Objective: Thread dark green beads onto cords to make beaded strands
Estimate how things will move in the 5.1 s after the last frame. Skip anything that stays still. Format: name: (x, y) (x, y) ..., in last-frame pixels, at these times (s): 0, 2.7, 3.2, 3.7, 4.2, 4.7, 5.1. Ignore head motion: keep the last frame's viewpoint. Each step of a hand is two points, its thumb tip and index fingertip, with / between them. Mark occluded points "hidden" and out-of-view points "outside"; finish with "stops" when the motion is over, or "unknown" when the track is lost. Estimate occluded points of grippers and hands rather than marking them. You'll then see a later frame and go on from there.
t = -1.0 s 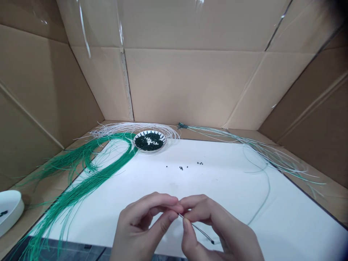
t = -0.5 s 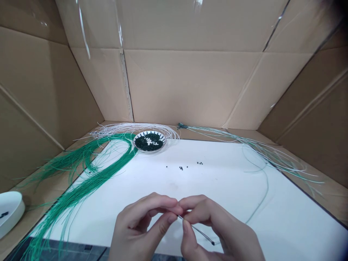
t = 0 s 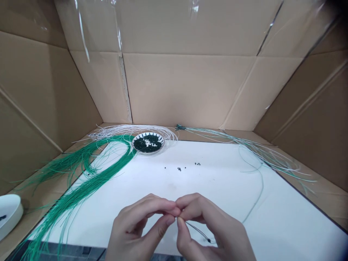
thin green cord: (254, 204) hidden (265, 210) (271, 208) (275, 210) (280, 211) (276, 207)

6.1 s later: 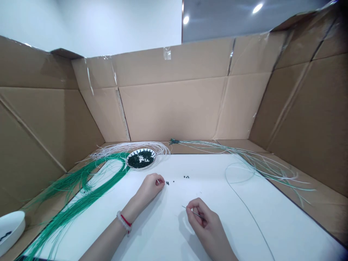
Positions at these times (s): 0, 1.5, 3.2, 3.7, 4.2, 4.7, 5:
thin green cord: (256, 223) (255, 223) hidden (167, 195) (167, 197) (164, 195) (163, 196)
left hand: (166, 183)/(164, 183) (171, 184)/(171, 177) (126, 201)/(130, 205) (126, 202)/(130, 208) (126, 201)/(129, 207) (128, 202)/(132, 205) (127, 204)/(132, 208)

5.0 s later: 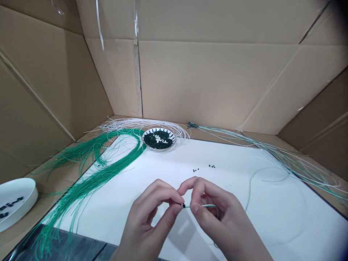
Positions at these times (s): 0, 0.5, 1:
left hand: (180, 202)/(185, 207) (182, 206)/(190, 212) (180, 203)/(184, 211)

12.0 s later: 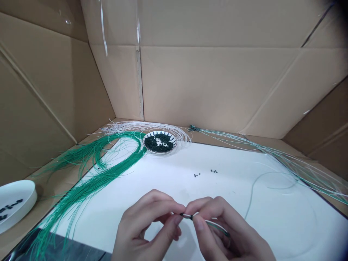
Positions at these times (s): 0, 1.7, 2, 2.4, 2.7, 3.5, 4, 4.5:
thin green cord: (248, 210) (254, 218) (255, 221) (256, 222) (263, 229) (278, 237) (284, 241) (255, 230)
dark green bead: (191, 217) (189, 219) (188, 221) (185, 222) (187, 223) (187, 214) hidden hidden
left hand: (178, 216)/(190, 216) (179, 217)/(190, 221) (185, 221)/(189, 227) (182, 221)/(186, 225) (182, 224)/(192, 228) (185, 208)/(184, 223) (169, 192)/(170, 204) (149, 191)/(146, 195)

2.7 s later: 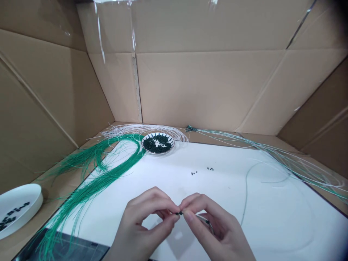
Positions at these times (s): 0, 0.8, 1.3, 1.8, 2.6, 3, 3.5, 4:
thin green cord: (244, 213) (258, 220) (266, 225) (248, 221) (268, 215) (253, 208) (247, 200) (261, 216)
dark green bead: (181, 213) (182, 206) hidden hidden hidden hidden hidden hidden
left hand: (177, 215)/(185, 217) (179, 201)/(179, 215) (166, 188)/(167, 199) (149, 190)/(146, 194) (223, 228)/(230, 238) (222, 211)/(221, 224) (211, 196)/(210, 196) (184, 211)/(188, 218)

